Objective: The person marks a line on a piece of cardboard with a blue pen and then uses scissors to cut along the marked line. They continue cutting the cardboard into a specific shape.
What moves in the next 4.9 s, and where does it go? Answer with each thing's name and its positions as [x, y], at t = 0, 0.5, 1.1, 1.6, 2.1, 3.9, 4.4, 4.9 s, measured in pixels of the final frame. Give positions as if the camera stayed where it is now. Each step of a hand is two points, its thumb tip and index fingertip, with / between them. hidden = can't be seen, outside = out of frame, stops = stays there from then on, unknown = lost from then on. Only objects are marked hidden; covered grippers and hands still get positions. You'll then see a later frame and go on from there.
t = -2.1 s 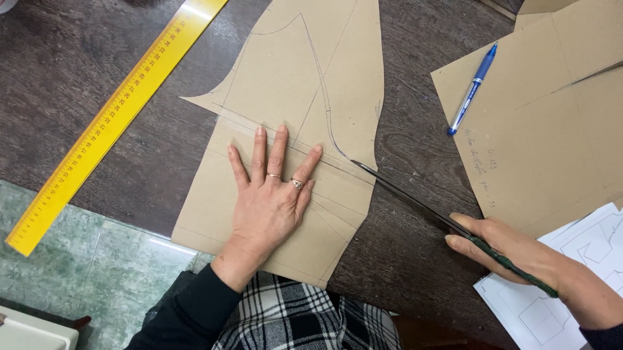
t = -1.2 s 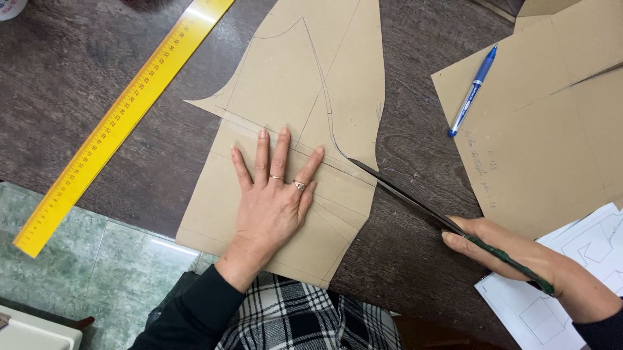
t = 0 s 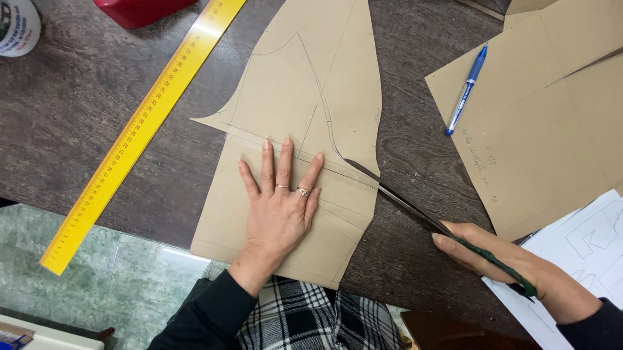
large green-handled scissors: [442, 228] [440, 228] [436, 230] [431, 234] [423, 236] [394, 246] [387, 244] [379, 244]
left hand: [320, 189]/[323, 154] [319, 189]/[322, 154] [319, 188]/[322, 154] [319, 189]/[320, 153] [319, 190]/[319, 152] [287, 177]/[307, 152] stops
right hand: [440, 243]/[422, 235] [441, 245]/[422, 222] [427, 240]/[443, 256] [422, 243]/[426, 258] [415, 244]/[427, 261] [385, 259]/[387, 232] [392, 264]/[379, 241] [375, 272]/[360, 238]

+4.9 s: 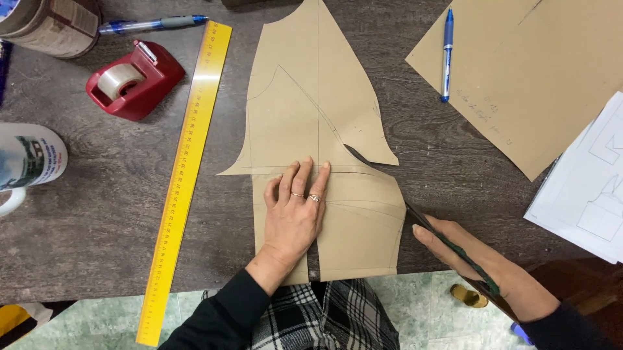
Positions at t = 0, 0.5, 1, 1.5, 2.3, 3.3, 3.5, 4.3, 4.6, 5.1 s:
left hand: [317, 191]/[327, 165] [322, 194]/[327, 166] [326, 192]/[328, 165] [335, 195]/[338, 171] [336, 190]/[324, 151] [338, 189]/[325, 151] [338, 189]/[326, 151] stops
right hand: [429, 247]/[403, 221] [411, 236]/[388, 220] [410, 229]/[392, 213] [403, 230]/[389, 217] [432, 272]/[412, 230] [402, 233]/[384, 211] [410, 241]/[400, 216] [413, 232]/[417, 209] [414, 236]/[416, 213] [416, 243]/[414, 218]

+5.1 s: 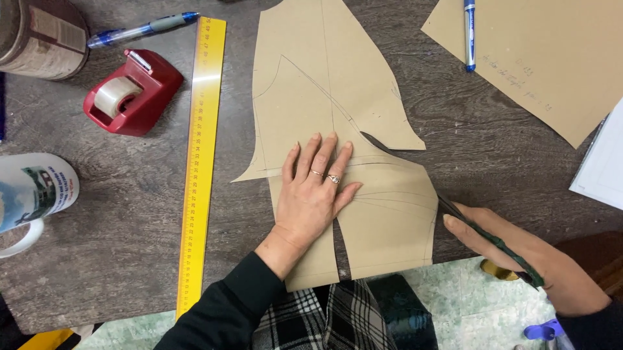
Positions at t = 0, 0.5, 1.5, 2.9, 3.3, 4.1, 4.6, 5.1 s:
large green-handled scissors: [454, 210] [452, 214] [445, 223] [464, 245] [473, 252] [465, 244] [431, 212] [421, 207]
left hand: [360, 182]/[349, 145] [360, 182]/[349, 145] [362, 181]/[346, 142] [356, 177]/[342, 140] [356, 177]/[342, 140] [380, 178]/[419, 145] [388, 172]/[399, 169] [382, 171]/[393, 166]
right hand: [453, 231]/[446, 202] [440, 222]/[415, 212] [430, 223]/[409, 209] [431, 221]/[445, 246] [444, 223]/[433, 251] [435, 224]/[409, 230] [442, 218]/[408, 214] [439, 209]/[409, 204]

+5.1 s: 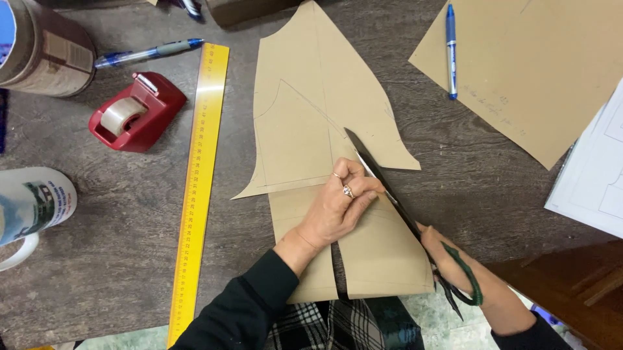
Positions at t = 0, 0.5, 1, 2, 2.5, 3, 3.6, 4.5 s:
large green-handled scissors: [409, 224] [405, 221] [402, 217] [402, 214] [404, 213] [404, 211] [407, 210] [408, 205]
left hand: [373, 190]/[383, 186] [370, 190]/[380, 186] [369, 192]/[381, 187] [330, 182]/[347, 158] [329, 185]/[345, 163] [310, 187]/[332, 162] [322, 168]/[312, 139] [320, 169]/[311, 139]
right hand: [426, 226]/[397, 220] [409, 230]/[387, 234] [402, 225]/[388, 209] [400, 221]/[384, 208] [401, 220]/[383, 208] [403, 219]/[386, 209] [404, 217]/[390, 211] [404, 215]/[385, 209]

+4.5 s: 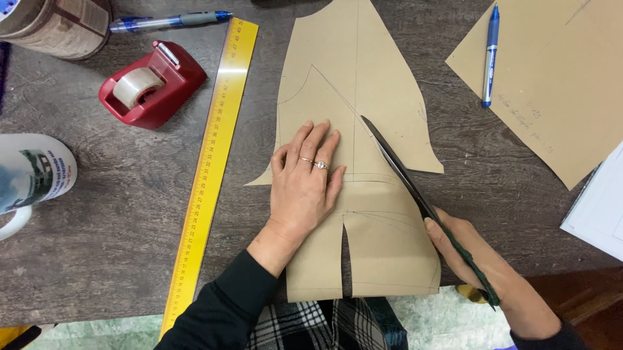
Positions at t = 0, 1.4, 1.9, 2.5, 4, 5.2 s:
large green-handled scissors: [428, 212] [421, 195] [421, 192] [418, 182] [401, 158] [388, 141]
right hand: [424, 222]/[402, 213] [417, 204]/[389, 191] [418, 200]/[416, 217] [410, 191]/[391, 187] [392, 165]/[403, 190] [373, 136]/[365, 162]

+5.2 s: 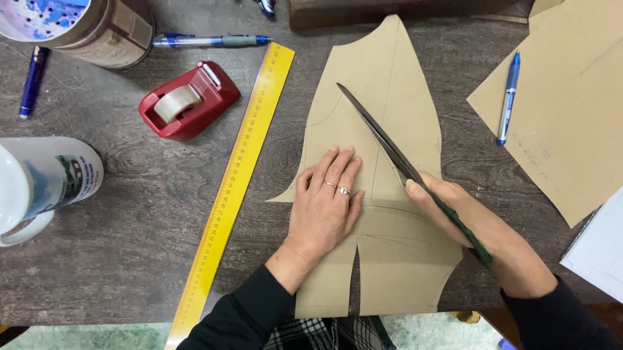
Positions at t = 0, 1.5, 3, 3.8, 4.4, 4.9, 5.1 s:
large green-handled scissors: [413, 176] [414, 191] [422, 203] [541, 213] [525, 211] [491, 169] [469, 154]
cardboard pattern piece with slit: [360, 211] [347, 211] [347, 211] [318, 196] [314, 211] [374, 218] [382, 227]
curved cardboard offcut: hidden [380, 100] outside stops
left hand: [361, 192]/[360, 159] [355, 80]/[345, 39] [335, 169]/[327, 154] [301, 201]/[285, 188] [303, 210]/[286, 218] [340, 219]/[323, 209] [354, 223]/[336, 210]
right hand: [401, 171]/[386, 192] [395, 210]/[410, 219] [406, 213]/[411, 216] [535, 237]/[554, 240] [524, 236]/[526, 234] [471, 196]/[482, 192] [447, 186]/[462, 178]

